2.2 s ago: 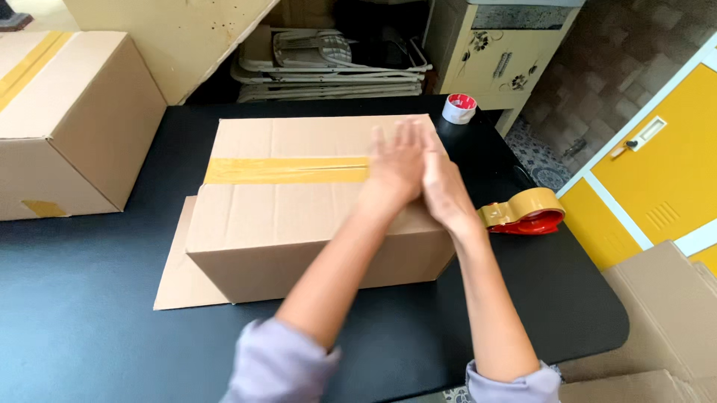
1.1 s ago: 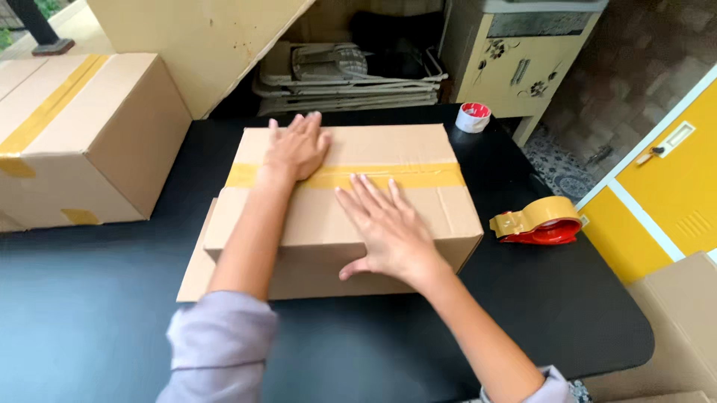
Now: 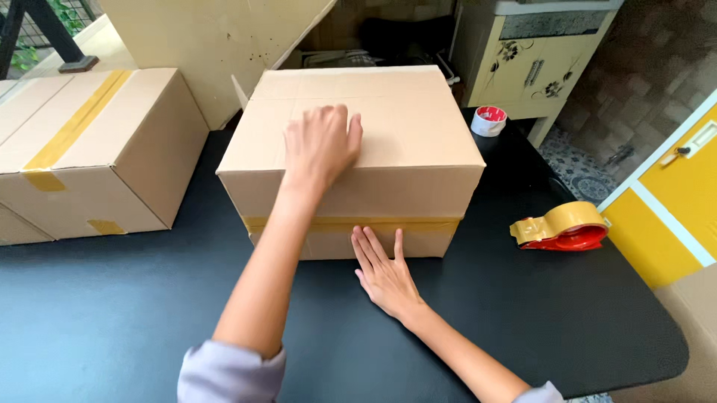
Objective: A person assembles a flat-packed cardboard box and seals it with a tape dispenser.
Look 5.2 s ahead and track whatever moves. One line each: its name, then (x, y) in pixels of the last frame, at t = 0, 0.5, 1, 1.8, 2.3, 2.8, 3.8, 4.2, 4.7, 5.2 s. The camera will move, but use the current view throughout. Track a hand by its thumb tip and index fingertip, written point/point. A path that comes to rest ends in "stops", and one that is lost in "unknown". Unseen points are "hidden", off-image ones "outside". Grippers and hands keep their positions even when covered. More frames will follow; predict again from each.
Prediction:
brown cardboard box: (352, 162) (344, 157) (343, 166) (355, 212) (347, 206) (352, 201) (347, 201) (347, 200) (349, 196) (358, 193)
left hand: (356, 123)/(339, 128) (347, 123)/(323, 105) (360, 175)/(323, 132) (384, 283)/(360, 240) (332, 249)/(324, 214) (333, 200)/(319, 179) (324, 148)/(313, 113) (317, 149)/(311, 113) (189, 110)/(180, 117) (231, 193)/(265, 187)
right hand: (359, 270)/(351, 238) (357, 275)/(353, 237) (345, 36)/outside (401, 175)/(422, 178) (383, 305)/(390, 297) (427, 243)/(445, 168) (518, 171)/(520, 112) (409, 161)/(418, 139) (410, 160)/(423, 134) (418, 148)/(416, 138)

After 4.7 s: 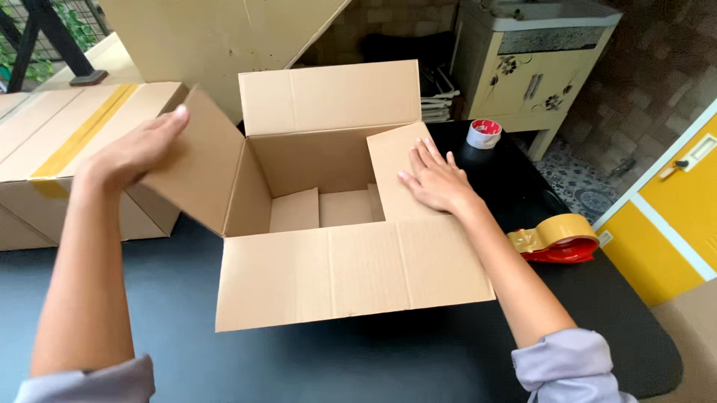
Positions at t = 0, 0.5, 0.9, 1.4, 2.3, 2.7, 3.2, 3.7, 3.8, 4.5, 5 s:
brown cardboard box: (338, 207) (347, 204) (343, 203) (338, 195) (341, 189) (349, 205) (349, 209) (351, 222) (350, 224) (353, 227) (357, 234)
red tape dispenser with tan tape: (557, 241) (557, 241) (557, 241) (557, 241) (557, 241) (557, 241) (557, 241) (557, 241) (557, 241) (557, 241) (556, 201)
left hand: (185, 125)/(177, 132) (224, 203)/(256, 198) (222, 208)/(255, 200) (222, 213)/(245, 208) (323, 89)/(308, 58) (313, 162)/(316, 155) (299, 177)/(296, 158) (303, 198)/(298, 172) (306, 203)/(301, 176) (314, 207)/(305, 180) (315, 212)/(308, 182)
right hand: (399, 173)/(413, 147) (406, 161)/(406, 152) (472, 306)/(457, 211) (387, 120)/(392, 100) (372, 167)/(388, 140) (369, 175)/(376, 134) (376, 182)/(382, 159) (383, 194)/(391, 168) unknown

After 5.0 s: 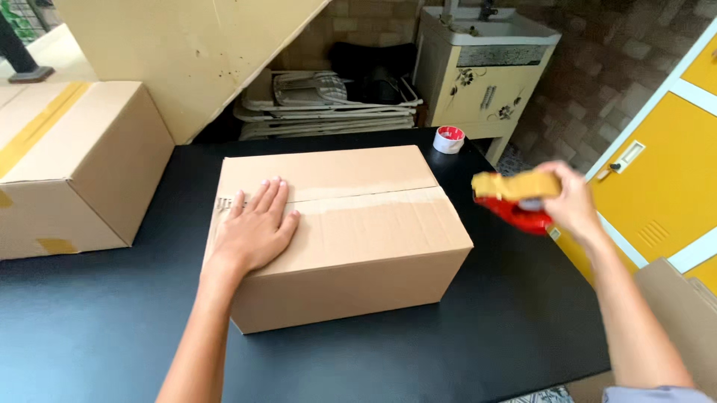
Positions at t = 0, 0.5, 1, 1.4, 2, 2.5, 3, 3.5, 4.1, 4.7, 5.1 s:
red tape dispenser with tan tape: (518, 198) (335, 184) (336, 182) (283, 160) (237, 183) (231, 188) (227, 187) (230, 188) (228, 190) (245, 185) (245, 185)
left hand: (294, 213)/(285, 184) (257, 198)/(269, 185) (286, 187)/(286, 197) (228, 172)/(227, 177) (186, 189)/(186, 197) (200, 205)/(199, 208) (216, 212)/(167, 187) (159, 223)/(229, 205) (265, 238)/(229, 214) (268, 243)/(199, 186) (256, 223)/(186, 191)
right hand: (527, 204)/(528, 176) (363, 174)/(339, 143) (358, 174)/(354, 141) (307, 146)/(270, 100) (251, 173)/(215, 134) (247, 181)/(217, 140) (246, 176)/(216, 140) (251, 179)/(216, 142) (250, 184)/(214, 137) (374, 190)/(376, 144) (434, 172)/(432, 162)

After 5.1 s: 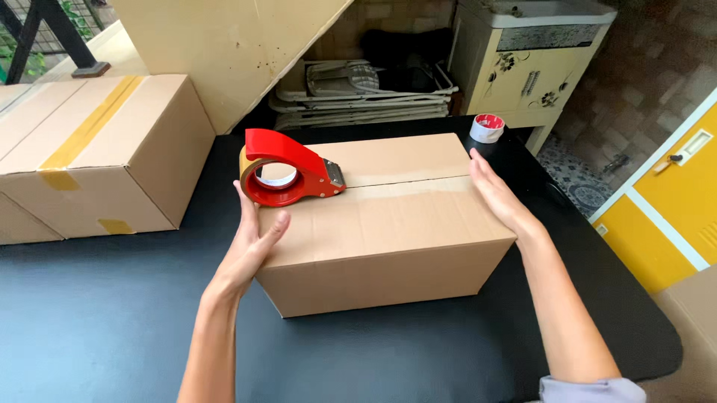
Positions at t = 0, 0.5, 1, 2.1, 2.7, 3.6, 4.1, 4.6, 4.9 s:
red tape dispenser with tan tape: (286, 170) (286, 170) (296, 169) (507, 182) (508, 189) (507, 192) (521, 208) (535, 187) (537, 184)
left hand: (295, 207)/(230, 176) (298, 211)/(206, 162) (297, 220)/(238, 156) (293, 220)/(244, 157) (342, 204)/(294, 187) (515, 153)/(487, 162) (528, 148)/(483, 161) (512, 210)/(502, 138) (508, 208)/(499, 135)
right hand: (473, 160)/(469, 150) (314, 195)/(335, 102) (316, 173)/(299, 134) (512, 187)/(503, 160) (490, 195)/(496, 182) (498, 190)/(507, 169) (511, 202)/(519, 199) (533, 182)/(529, 181) (535, 183)/(529, 183)

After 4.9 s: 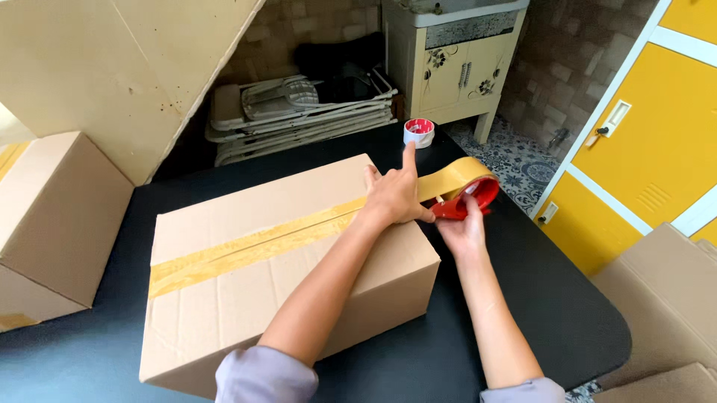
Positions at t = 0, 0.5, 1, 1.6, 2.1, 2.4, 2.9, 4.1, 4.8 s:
red tape dispenser with tan tape: (465, 190) (443, 219) (443, 197) (429, 207) (431, 209) (457, 208) (505, 229) (495, 240) (495, 240)
left hand: (434, 225)/(413, 150) (435, 222)/(413, 145) (420, 195)/(411, 198) (426, 206)/(413, 199) (415, 194)/(414, 198) (418, 197)/(417, 197) (416, 203)/(405, 157) (328, 259)/(311, 228) (328, 260)/(317, 222)
right hand: (462, 190)/(460, 189) (429, 237)/(428, 152) (436, 225)/(431, 185) (409, 232)/(409, 192) (413, 237)/(409, 195) (442, 229)/(440, 189) (479, 255)/(447, 228) (367, 223)/(391, 201) (389, 209)/(401, 186)

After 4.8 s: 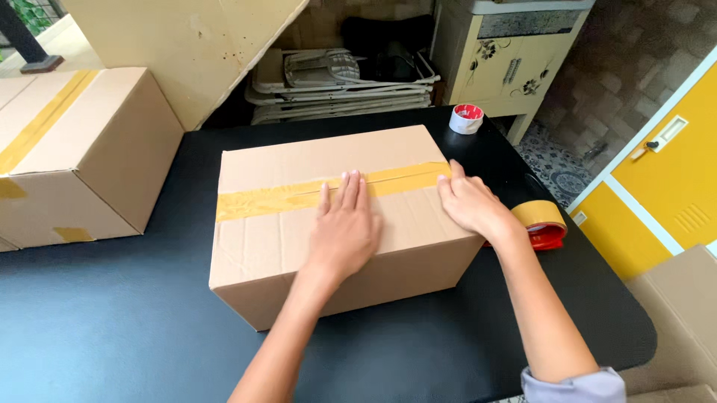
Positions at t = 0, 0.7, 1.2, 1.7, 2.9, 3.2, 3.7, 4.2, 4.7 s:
brown cardboard box: (345, 222) (345, 222) (340, 227) (270, 259) outside outside outside outside outside
left hand: (380, 216)/(371, 180) (357, 156)/(338, 129) (250, 170)/(242, 150) (150, 223)/(148, 199) outside outside outside outside outside
right hand: (441, 178)/(451, 160) (444, 177)/(447, 162) (431, 192)/(446, 164) (352, 217)/(361, 182) outside outside outside outside outside

